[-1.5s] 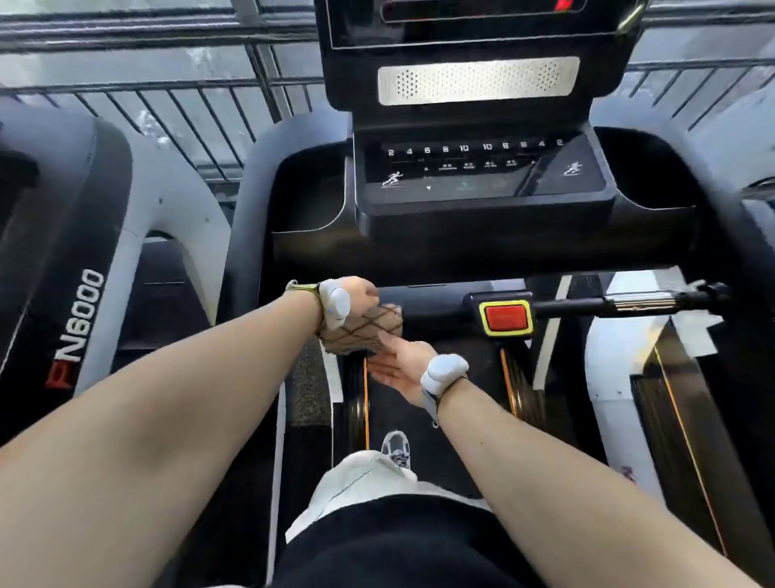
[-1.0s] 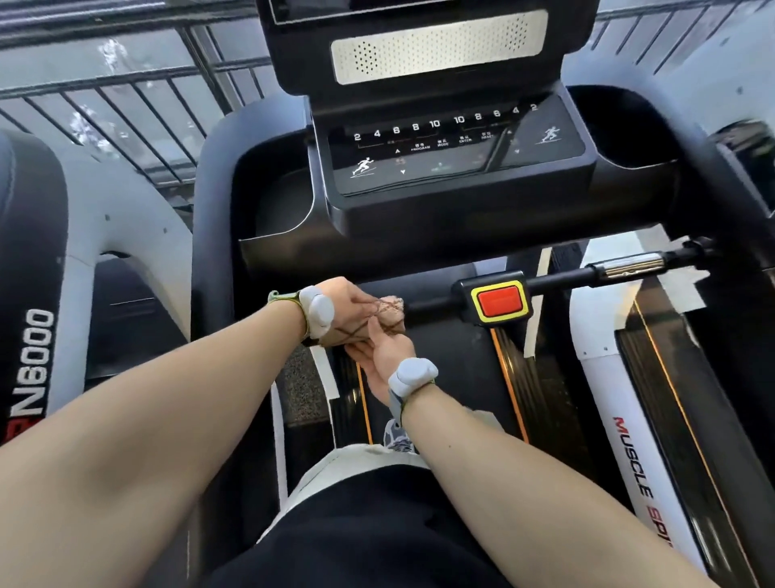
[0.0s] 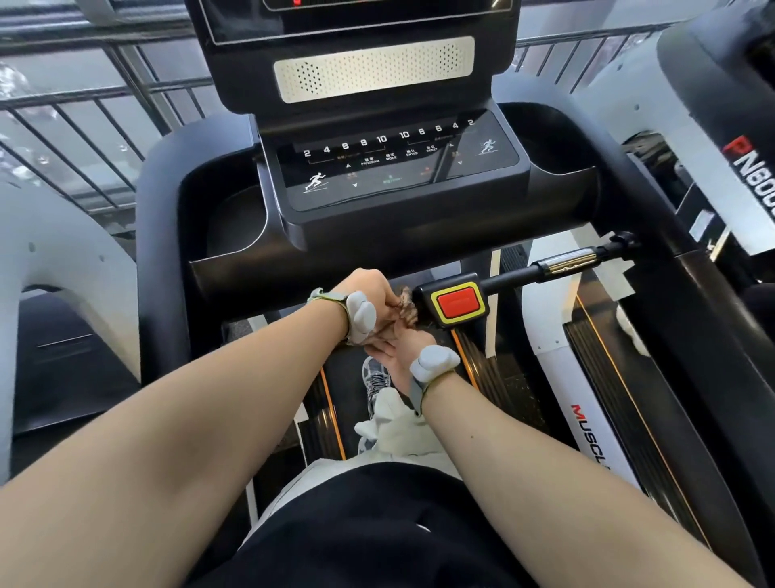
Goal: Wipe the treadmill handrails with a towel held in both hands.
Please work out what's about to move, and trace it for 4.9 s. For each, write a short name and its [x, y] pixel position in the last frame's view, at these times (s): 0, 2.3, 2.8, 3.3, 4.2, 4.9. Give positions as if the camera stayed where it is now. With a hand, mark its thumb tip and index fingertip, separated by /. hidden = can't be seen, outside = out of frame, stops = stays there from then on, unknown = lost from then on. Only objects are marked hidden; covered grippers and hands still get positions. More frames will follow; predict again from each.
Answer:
brown checkered towel: [396, 315] [341, 338] [283, 355] [350, 340] [438, 311] [464, 302]
left hand: [391, 306]/[399, 308] [348, 323]/[347, 335] [294, 345]/[274, 351] [360, 321]/[356, 332] [432, 293]/[445, 273] [466, 267]/[450, 264]

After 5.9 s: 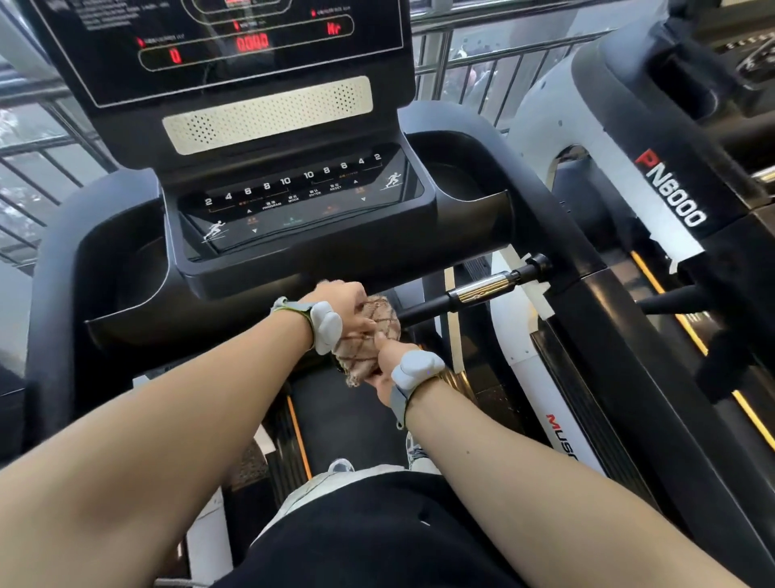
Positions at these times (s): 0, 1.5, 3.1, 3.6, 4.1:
brown checkered towel: [368, 336] [377, 349] [357, 338] [385, 334] [352, 342]
left hand: [377, 323]/[357, 312] [387, 342]/[394, 346] [338, 344]/[346, 328] [379, 341]/[395, 321] [337, 345]/[350, 316]
right hand: [371, 335]/[371, 344] [386, 345]/[375, 345] unknown

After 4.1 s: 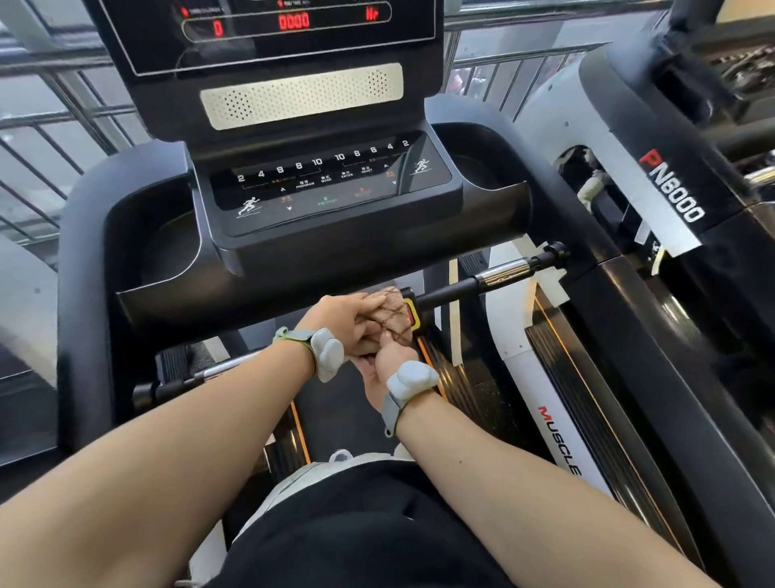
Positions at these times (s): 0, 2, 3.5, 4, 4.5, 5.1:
brown checkered towel: [387, 319] [463, 297] [480, 285] [522, 277] [538, 265] [485, 281]
left hand: [375, 320]/[387, 293] [480, 273]/[478, 268] [481, 278]/[474, 287] [531, 258]/[525, 261] [543, 263]/[544, 266] [488, 273]/[484, 280]
right hand: [379, 336]/[372, 343] [471, 299]/[463, 309] [488, 281]/[472, 284] [522, 274]/[511, 283] [540, 265]/[527, 263] [488, 283]/[480, 272]

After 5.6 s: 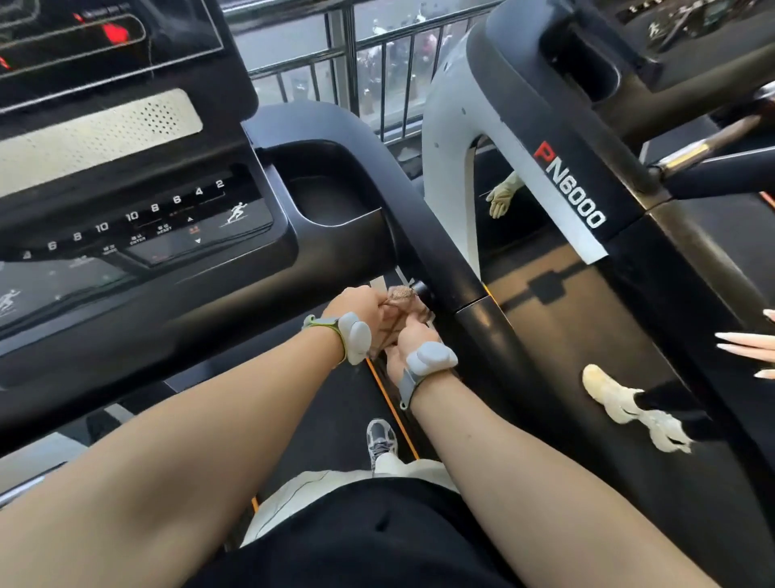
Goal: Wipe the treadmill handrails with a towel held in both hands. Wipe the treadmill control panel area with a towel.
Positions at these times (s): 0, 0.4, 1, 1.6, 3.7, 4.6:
brown checkered towel: [398, 312] [397, 316] [327, 349] [396, 312] [366, 277] [313, 220]
left hand: [389, 301]/[389, 310] [396, 306]/[404, 304] [332, 335]/[328, 344] [395, 309]/[397, 313] [364, 283]/[364, 283] [301, 227]/[308, 221]

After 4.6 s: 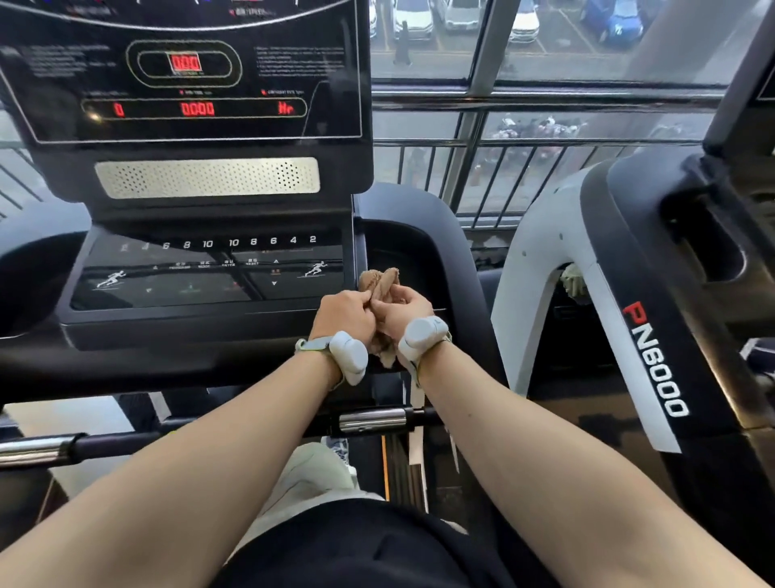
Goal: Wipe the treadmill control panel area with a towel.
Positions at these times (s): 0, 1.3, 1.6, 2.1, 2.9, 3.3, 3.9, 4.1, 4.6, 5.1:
brown checkered towel: [379, 303] [373, 226] [381, 230] [382, 262] [379, 258] [390, 268] [383, 268] [391, 280] [394, 297] [380, 266]
left hand: [365, 307]/[375, 301] [370, 228]/[376, 232] [383, 251]/[390, 252] [382, 244]/[382, 242] [354, 237]/[367, 224] stops
right hand: [372, 309]/[373, 292] [372, 239]/[368, 224] [391, 255]/[379, 233] [375, 258]/[371, 261] [374, 242]/[386, 253] [385, 262]/[405, 256] [391, 277]/[387, 270] [400, 287]/[405, 276] [390, 289]/[376, 286] [380, 257]/[372, 239]

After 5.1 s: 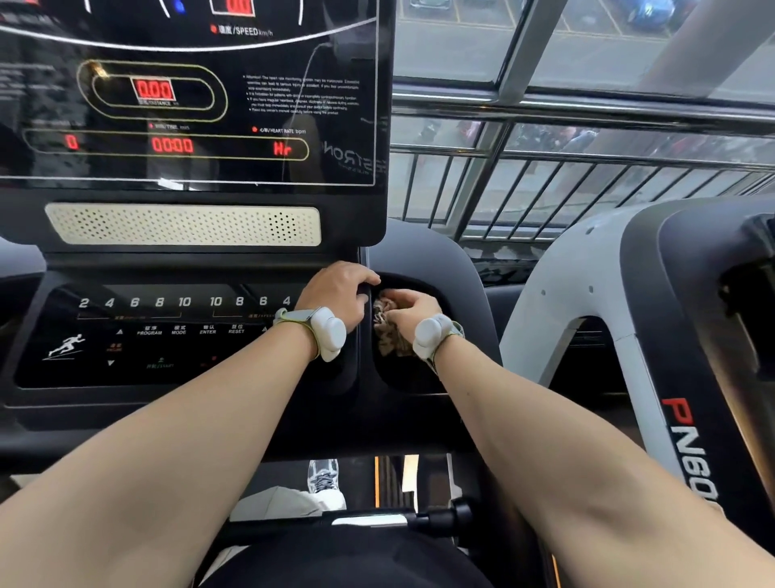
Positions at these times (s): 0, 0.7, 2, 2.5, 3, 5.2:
brown checkered towel: [387, 330] [374, 380] [324, 424] [285, 411] [159, 413] [46, 267]
left hand: [361, 296]/[376, 281] [339, 306]/[362, 294] [309, 407]/[293, 415] [254, 405]/[240, 406] [113, 402]/[94, 418] [42, 271]/[58, 268]
right hand: [387, 321]/[379, 296] [373, 373]/[366, 349] [347, 394]/[355, 389] [308, 386]/[321, 384] [184, 383]/[205, 383] [26, 295]/[53, 275]

